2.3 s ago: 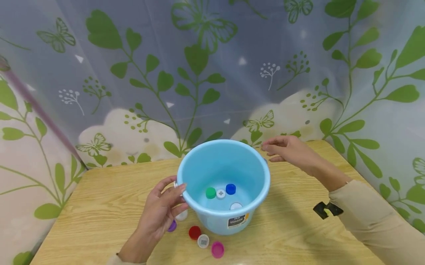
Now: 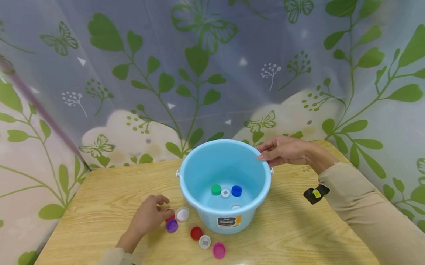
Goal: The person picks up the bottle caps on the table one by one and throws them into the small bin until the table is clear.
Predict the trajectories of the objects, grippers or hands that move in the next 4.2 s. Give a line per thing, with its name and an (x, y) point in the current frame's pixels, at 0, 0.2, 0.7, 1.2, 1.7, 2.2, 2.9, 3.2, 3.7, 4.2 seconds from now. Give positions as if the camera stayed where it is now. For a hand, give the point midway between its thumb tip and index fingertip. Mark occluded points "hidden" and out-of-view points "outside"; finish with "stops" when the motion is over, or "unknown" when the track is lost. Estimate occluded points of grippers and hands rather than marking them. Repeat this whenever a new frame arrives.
bright red bottle cap: (170, 216) (169, 213) (170, 212) (171, 213) (156, 189) (174, 159) (205, 177) (205, 179) (205, 198) (205, 198)
left hand: (174, 205) (175, 207) (175, 212) (174, 212) (164, 185) (180, 159) (210, 176) (210, 178) (203, 169) (172, 172)

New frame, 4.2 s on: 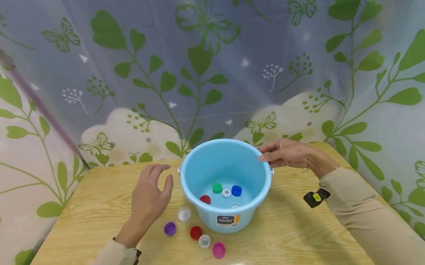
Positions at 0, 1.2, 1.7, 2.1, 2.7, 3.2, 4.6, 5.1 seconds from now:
purple bottle cap: (170, 229) (172, 228) (172, 228) (165, 210) (164, 167) (201, 165) (243, 199) (243, 199)
left hand: (174, 172) (176, 225) (178, 225) (173, 205) (172, 166) (206, 165) (183, 156) (183, 191)

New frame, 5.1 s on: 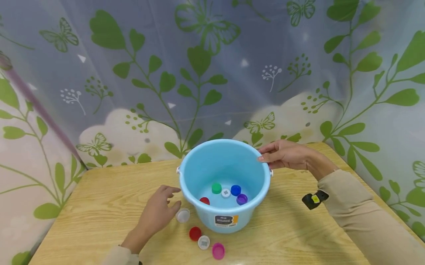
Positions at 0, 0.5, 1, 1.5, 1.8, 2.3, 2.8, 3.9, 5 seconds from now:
translucent white bottle cap: (183, 215) (184, 215) (184, 214) (172, 204) (155, 177) (169, 152) (200, 157) hidden hidden
left hand: (182, 192) (189, 210) (186, 214) (178, 198) (164, 173) (175, 149) (205, 155) (210, 163) (181, 194)

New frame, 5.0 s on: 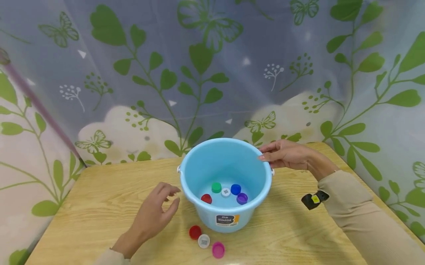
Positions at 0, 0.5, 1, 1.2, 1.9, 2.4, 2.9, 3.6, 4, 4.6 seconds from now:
dark red bottle cap: (195, 232) (195, 232) (196, 236) (195, 236) (184, 224) (160, 175) (189, 167) (204, 179) hidden hidden
left hand: (181, 193) (198, 228) (203, 230) (203, 232) (189, 220) (170, 176) (195, 169) (211, 180) (210, 180) (205, 171)

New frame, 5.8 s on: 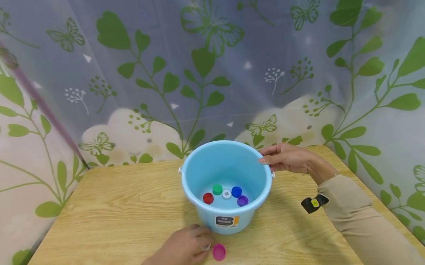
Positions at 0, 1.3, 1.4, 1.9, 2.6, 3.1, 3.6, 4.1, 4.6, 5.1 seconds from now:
white bottle cap with printed code: (206, 247) (198, 240) (195, 236) (189, 193) (213, 187) (211, 188) hidden hidden hidden hidden
left hand: (213, 242) (200, 235) (198, 233) (193, 195) (220, 188) (221, 189) (200, 161) (191, 158) (181, 172) (196, 213)

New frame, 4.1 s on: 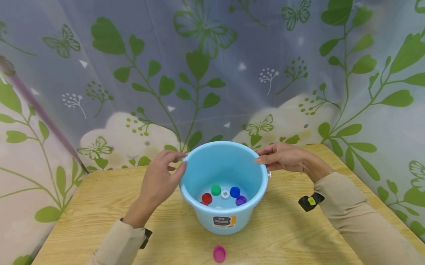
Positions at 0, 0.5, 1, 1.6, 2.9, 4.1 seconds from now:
pink bottle cap: (219, 254) (219, 254) (219, 254) (219, 254) hidden (216, 182)
left hand: (187, 159) (178, 174) (194, 213) (219, 248) (227, 264) (225, 188)

